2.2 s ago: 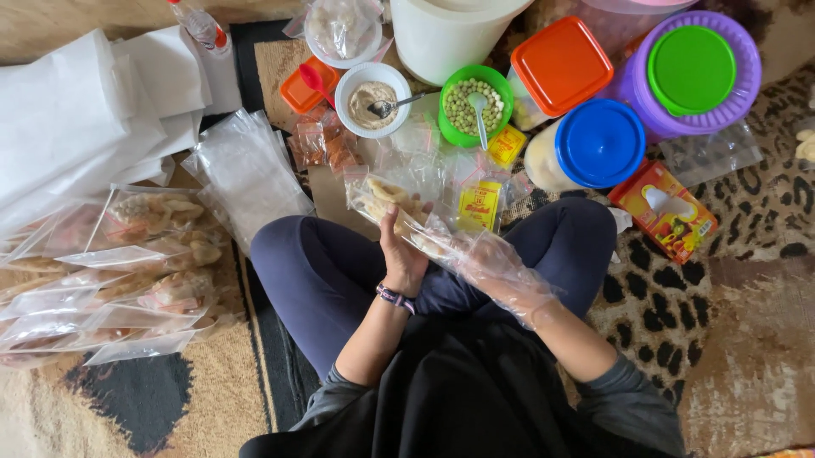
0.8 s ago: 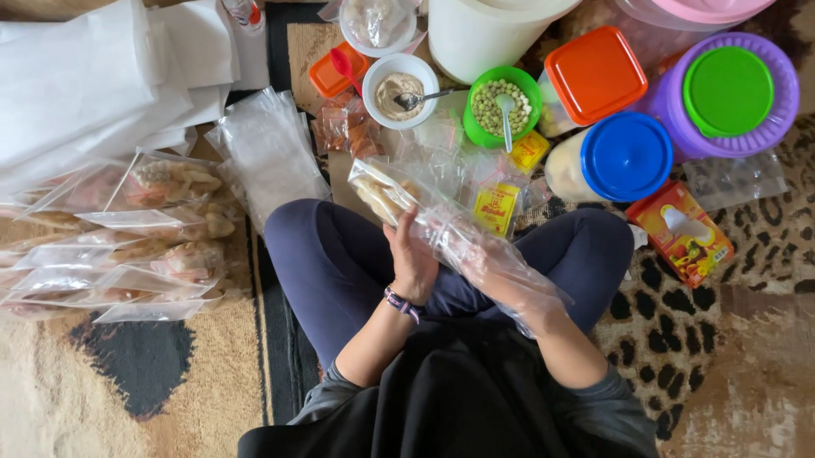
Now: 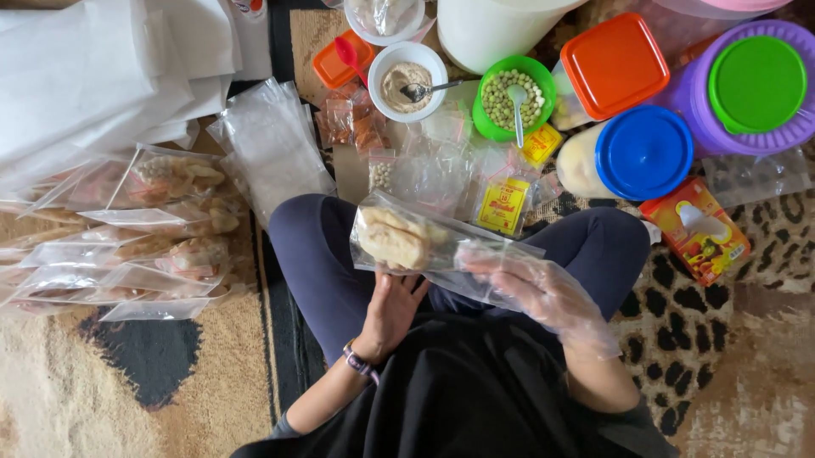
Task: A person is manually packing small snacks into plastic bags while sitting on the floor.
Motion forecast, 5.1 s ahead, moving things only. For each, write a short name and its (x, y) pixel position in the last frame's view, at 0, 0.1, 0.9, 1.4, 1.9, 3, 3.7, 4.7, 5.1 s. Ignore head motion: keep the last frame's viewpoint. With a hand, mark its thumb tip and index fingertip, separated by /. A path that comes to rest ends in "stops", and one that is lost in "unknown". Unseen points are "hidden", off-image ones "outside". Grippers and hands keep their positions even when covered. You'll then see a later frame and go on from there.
small packet of green peas: (381, 173) (381, 173) (381, 173) (386, 177) (390, 168) (465, 206) hidden hidden hidden
left hand: (387, 277)/(382, 242) (397, 281)/(412, 239) (240, 256)/(260, 225) (222, 241)/(253, 214) (253, 196)/(282, 173) (445, 188)/(445, 181) (446, 177)/(440, 173) (341, 185)/(353, 176) (256, 222)/(284, 206)
right hand: (490, 280)/(460, 267) (480, 279)/(448, 262) (361, 234)/(351, 216) (381, 178)/(381, 147) (399, 159)/(404, 157) (479, 219)/(483, 216) (462, 229)/(461, 210) (438, 265)/(419, 243) (411, 199)/(408, 165)

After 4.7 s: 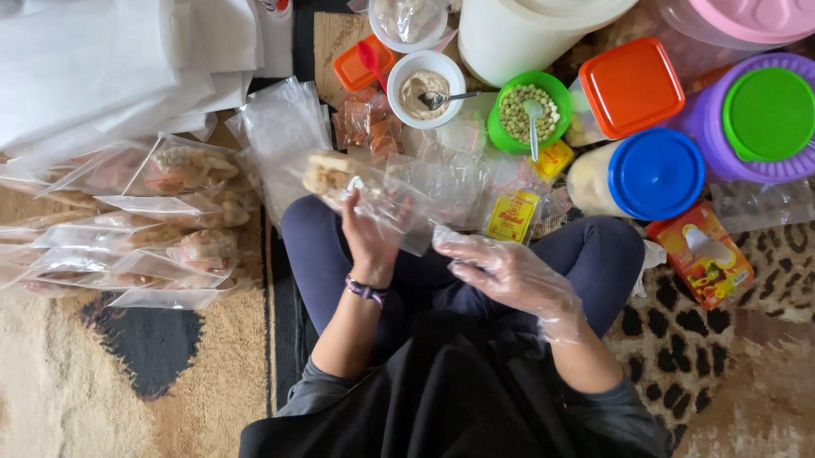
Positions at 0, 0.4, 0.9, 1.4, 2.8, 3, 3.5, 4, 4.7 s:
small packet of beige seasoning powder: hidden (398, 174) (392, 167) (451, 212) (493, 212) (485, 204) (490, 205) (460, 200) hidden
left hand: (357, 187)/(368, 179) (271, 218)/(298, 204) (264, 235)/(293, 223) (318, 199)/(344, 190) (417, 158)/(420, 160) (429, 170)/(418, 173) (444, 184)/(407, 198) (445, 203)/(442, 220) (435, 201)/(447, 212)
right hand: (450, 272)/(434, 248) (421, 206)/(421, 172) (387, 182)/(391, 156) (462, 206)/(465, 196) (494, 225)/(502, 226) (483, 221)/(492, 216) (498, 213)/(502, 191) (487, 204)/(474, 175) (453, 254)/(442, 219)

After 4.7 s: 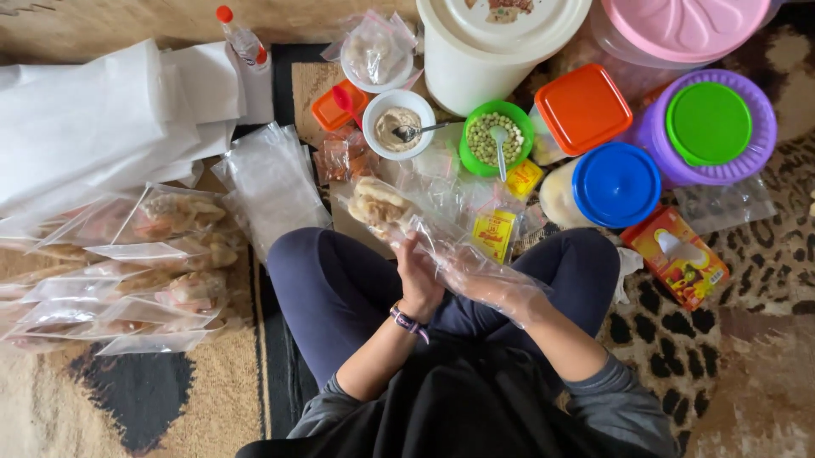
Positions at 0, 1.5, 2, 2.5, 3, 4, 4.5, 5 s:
left hand: (413, 224)/(427, 234) (337, 219)/(371, 216) (396, 220)/(428, 222) (430, 224)/(420, 223) (414, 198)/(412, 216) (367, 219)/(394, 208) (356, 219)/(367, 230) (296, 193)/(324, 193)
right hand: (432, 272)/(420, 239) (452, 236)/(457, 221) (477, 276)/(473, 266) (447, 291)/(438, 262) (441, 310)/(435, 254) (493, 234)/(480, 230) (412, 273)/(400, 253) (433, 200)/(429, 188)

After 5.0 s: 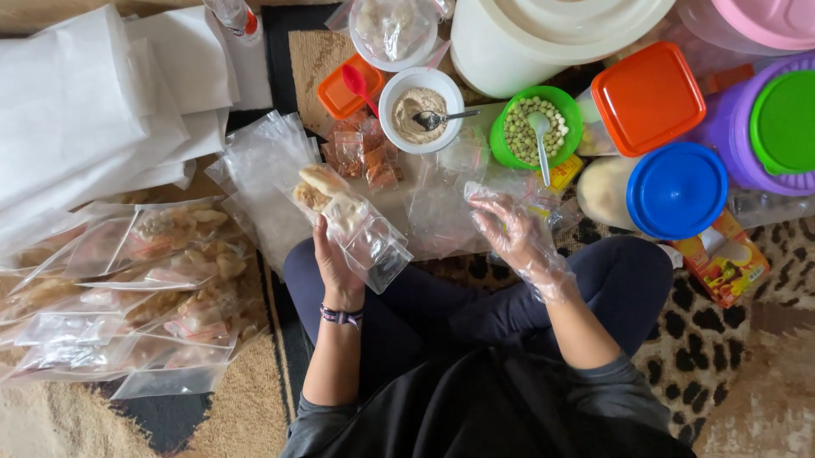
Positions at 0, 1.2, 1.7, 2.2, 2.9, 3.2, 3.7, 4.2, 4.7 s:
small packet of white balls: (392, 25) (392, 25) (392, 25) (392, 25) (392, 25) (392, 25) (392, 25) (385, 6) (390, 48)
left hand: (314, 210)/(342, 200) (470, 245)/(403, 234) (421, 243)/(417, 209) (458, 249)/(436, 234) (291, 210)/(316, 190) (292, 199)/(312, 182) (304, 192)/(329, 171) (315, 188)/(341, 169) (313, 179)/(332, 163)
right hand: (474, 220)/(469, 205) (469, 302)/(474, 272) (550, 270)/(527, 227) (518, 319)/(490, 281) (452, 221)/(442, 205) (425, 134)/(424, 106) (364, 13)/outside outside (407, 26)/(406, 31)

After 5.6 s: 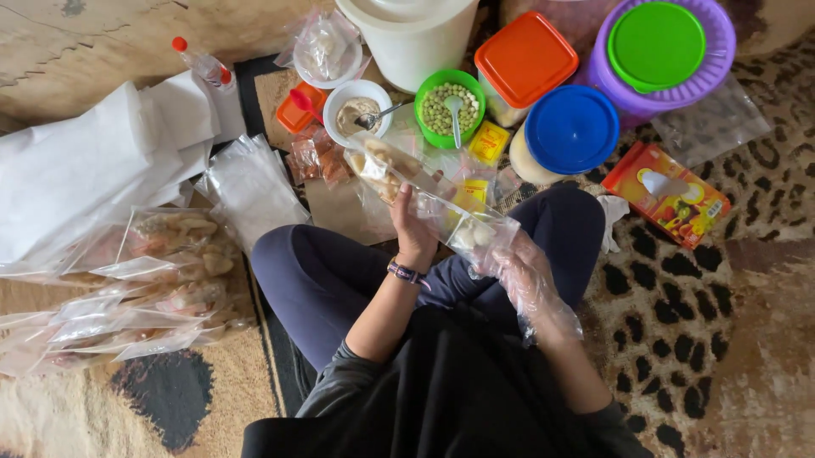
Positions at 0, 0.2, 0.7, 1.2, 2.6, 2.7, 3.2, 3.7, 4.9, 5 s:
small packet of white balls: (475, 235) (465, 234) (433, 219) (399, 214) (352, 214) (344, 212) hidden hidden hidden hidden
left hand: (405, 182)/(402, 168) (404, 184)/(392, 172) (396, 194)/(381, 179) (399, 196)/(373, 179) (353, 199)/(338, 183) (345, 199)/(335, 184) (324, 206)/(330, 187) (317, 202)/(337, 189) (336, 214)/(366, 198) (350, 219)/(378, 206)
right hand: (494, 249)/(495, 222) (476, 247)/(481, 232) (434, 231)/(432, 201) (406, 211)/(402, 187) (364, 212)/(377, 212) (363, 215)/(372, 212) (375, 230)/(377, 210) (354, 240)/(346, 208) (401, 260)/(389, 241) (399, 268)/(384, 250)

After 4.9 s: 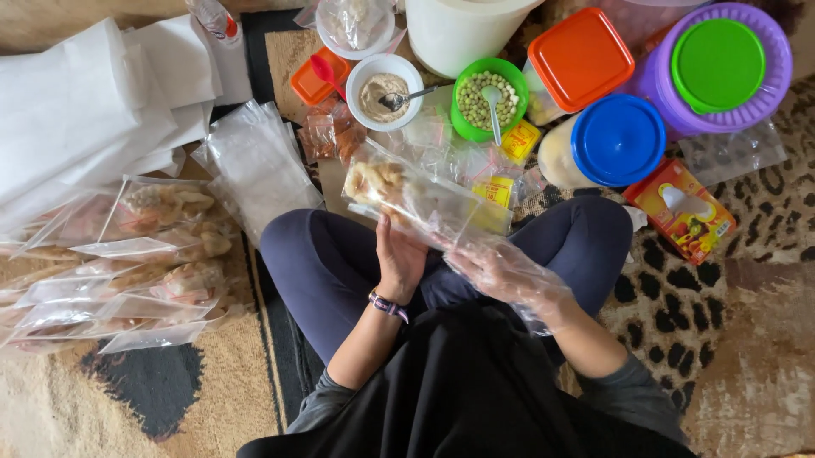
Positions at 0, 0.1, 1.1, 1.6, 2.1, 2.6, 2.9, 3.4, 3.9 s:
left hand: (381, 206)/(404, 188) (393, 213)/(416, 198) (356, 215)/(371, 203) (386, 215)/(392, 192) (408, 218)/(406, 223) (395, 214)/(404, 214) (403, 210)/(407, 215) (392, 210)/(398, 211) (391, 275)/(380, 193)
right hand: (453, 264)/(436, 241) (455, 275)/(434, 252) (512, 260)/(490, 245) (535, 250)/(488, 225) (420, 277)/(415, 260) (417, 301)/(417, 282) (424, 278)/(431, 262) (430, 269)/(428, 256) (511, 270)/(497, 265)

